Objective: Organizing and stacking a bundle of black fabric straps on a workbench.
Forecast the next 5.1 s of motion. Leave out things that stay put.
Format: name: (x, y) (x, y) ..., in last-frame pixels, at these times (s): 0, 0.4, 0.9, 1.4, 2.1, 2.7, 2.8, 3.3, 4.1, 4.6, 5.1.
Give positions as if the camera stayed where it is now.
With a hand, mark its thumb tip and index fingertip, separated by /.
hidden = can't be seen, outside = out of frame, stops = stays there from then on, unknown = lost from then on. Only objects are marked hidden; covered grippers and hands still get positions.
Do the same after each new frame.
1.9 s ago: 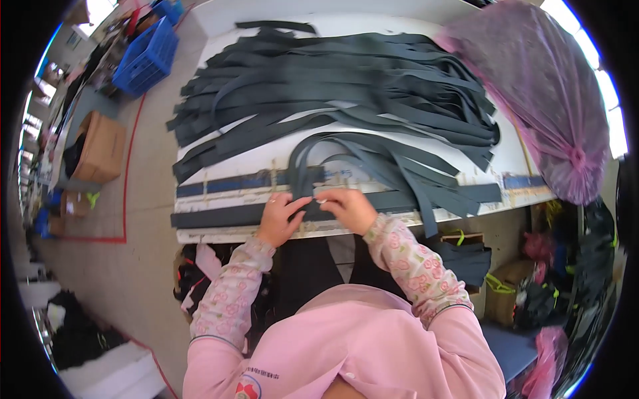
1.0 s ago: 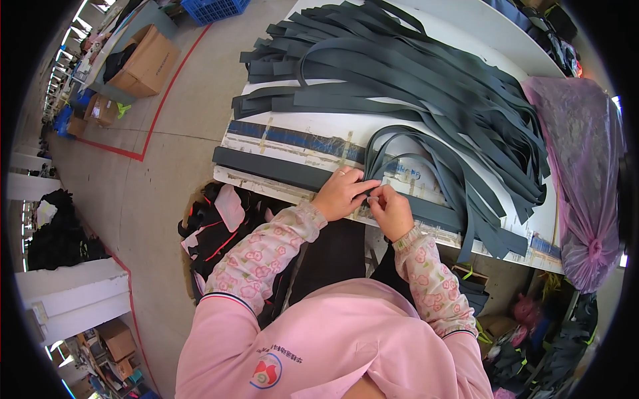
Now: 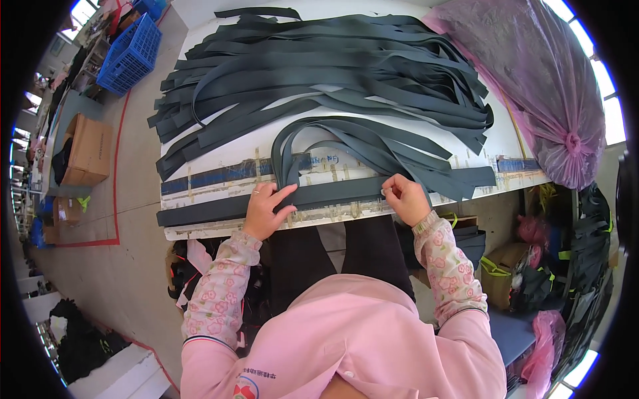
small white chalk piece: (383, 192) (381, 192) (344, 196) (306, 201) (312, 204) (383, 192) (383, 192) (380, 197) (302, 189) (301, 202) (317, 201)
left hand: (295, 211)/(295, 188) (293, 209)/(294, 187) (284, 203)/(291, 187) (295, 202)/(303, 183) (294, 203)/(302, 184) (295, 210)/(297, 186) (295, 211)/(297, 187) (292, 207)/(295, 186) (284, 204)/(292, 187) (293, 204)/(301, 183) (294, 203)/(303, 184)
right hand: (387, 191)/(389, 190) (385, 191)/(386, 189) (324, 211)/(316, 192) (307, 201)/(309, 196) (317, 201)/(318, 197) (387, 192)/(389, 190) (387, 192)/(388, 190) (385, 192)/(387, 189) (305, 190)/(304, 173) (303, 203)/(305, 199) (323, 198)/(323, 195)

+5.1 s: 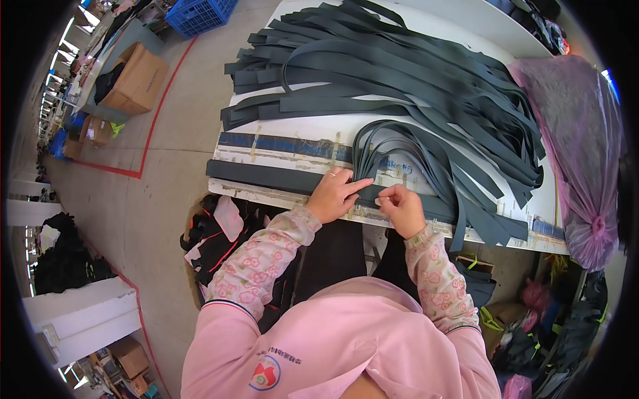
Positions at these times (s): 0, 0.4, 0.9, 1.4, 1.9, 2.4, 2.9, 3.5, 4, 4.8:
small white chalk piece: (377, 201) (438, 212) (436, 213) (414, 214) (368, 188) (362, 198) (374, 202) (438, 213) (440, 207) (361, 200)
left hand: (356, 196)/(373, 181) (353, 199)/(368, 182) (353, 203)/(366, 182) (350, 197)/(361, 181) (343, 193)/(358, 180) (353, 197)/(371, 180) (355, 198)/(374, 182) (354, 201)/(369, 182) (353, 198)/(366, 181) (355, 197)/(373, 183)
right hand: (384, 200)/(384, 197) (442, 211)/(444, 211) (439, 214)/(440, 211) (419, 215)/(417, 211) (375, 189)/(378, 167) (364, 200)/(366, 198) (379, 200)/(380, 197) (441, 213)/(442, 211) (439, 209)/(440, 207) (363, 201)/(365, 198)

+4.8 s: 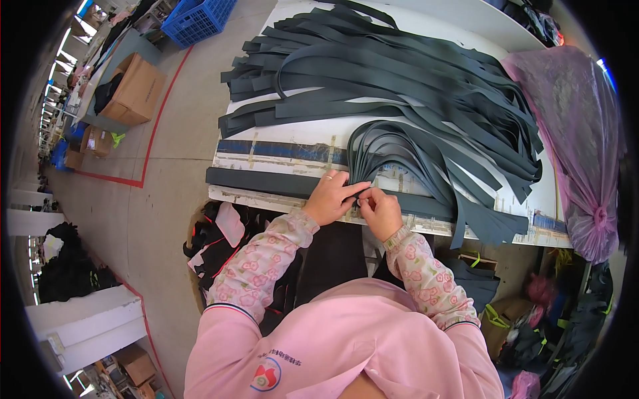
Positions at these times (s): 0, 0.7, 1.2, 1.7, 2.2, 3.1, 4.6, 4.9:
small white chalk piece: (359, 201) (438, 211) (434, 215) (405, 221) (371, 194) (366, 206) (433, 211) (373, 227)
right hand: (362, 203)/(363, 200) (440, 210)/(441, 210) (437, 216)/(439, 214) (410, 223)/(408, 216) (371, 196)/(374, 186) (371, 204)/(372, 202) (436, 212)/(436, 209) (378, 226)/(373, 206)

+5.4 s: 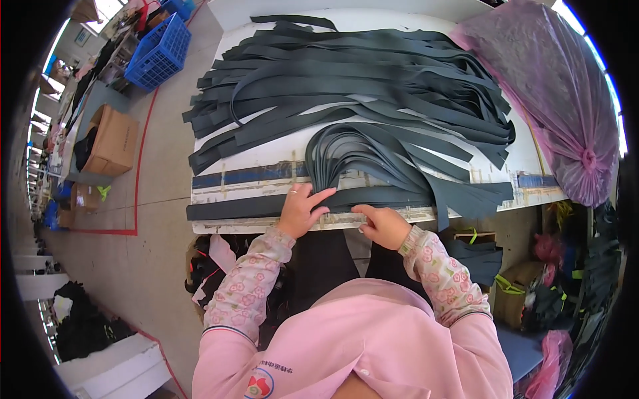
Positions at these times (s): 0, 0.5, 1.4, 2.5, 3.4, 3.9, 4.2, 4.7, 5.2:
small white chalk piece: (361, 229) (350, 234) (350, 184) (331, 211) (409, 203) (412, 201) (383, 208) (342, 227) hidden
left hand: (327, 211)/(334, 190) (324, 208)/(332, 190) (313, 207)/(328, 195) (323, 207)/(338, 190) (318, 210)/(333, 193) (319, 209)/(332, 193) (322, 212)/(327, 192) stops
right hand: (363, 233)/(353, 216) (353, 232)/(347, 209) (356, 183)/(364, 160) (335, 209)/(338, 207) (412, 202)/(414, 200) (413, 201)/(413, 201) (388, 207)/(386, 203) (349, 226)/(337, 205) (362, 237)/(355, 210)

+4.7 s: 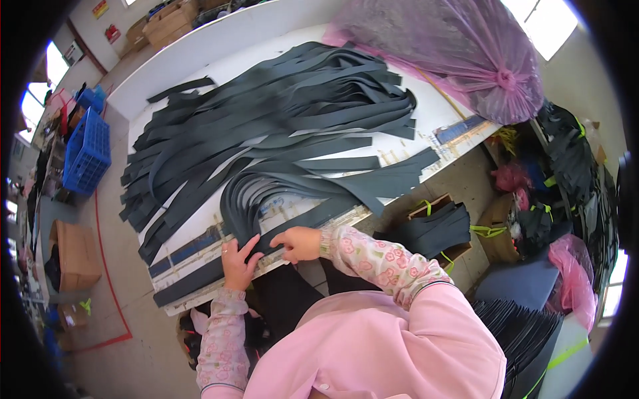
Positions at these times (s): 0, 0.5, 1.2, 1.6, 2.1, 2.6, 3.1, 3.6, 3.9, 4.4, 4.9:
small white chalk piece: (286, 260) hidden hidden (271, 235) (270, 250) (275, 251) (340, 211) (338, 214) (341, 209) (290, 259) hidden
right hand: (290, 257)/(275, 242) (308, 262)/(292, 241) (281, 231)/(269, 208) (274, 236)/(274, 226) (272, 250)/(272, 245) (276, 246)/(276, 242) (342, 209)/(344, 208) (340, 212)/(342, 210) (342, 208)/(342, 208) (296, 261)/(290, 255) (294, 266)/(287, 259)

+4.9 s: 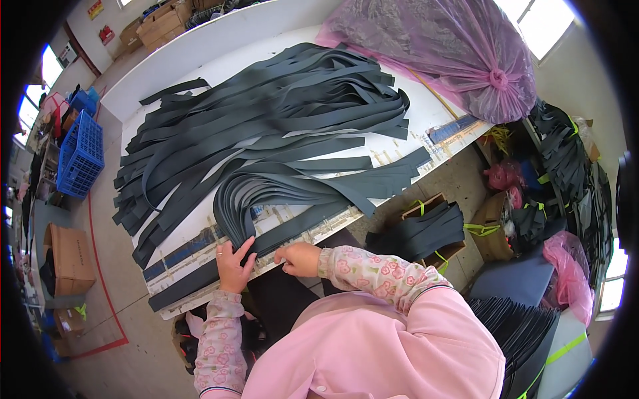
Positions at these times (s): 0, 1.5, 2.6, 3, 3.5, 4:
small white chalk piece: hidden (264, 253) (331, 215) (329, 216) (333, 212) (279, 263)
right hand: (287, 269)/(280, 262) (264, 252)/(266, 249) (334, 213)/(335, 211) (330, 214)/(332, 213) (333, 213)/(333, 212) (283, 268)/(277, 262)

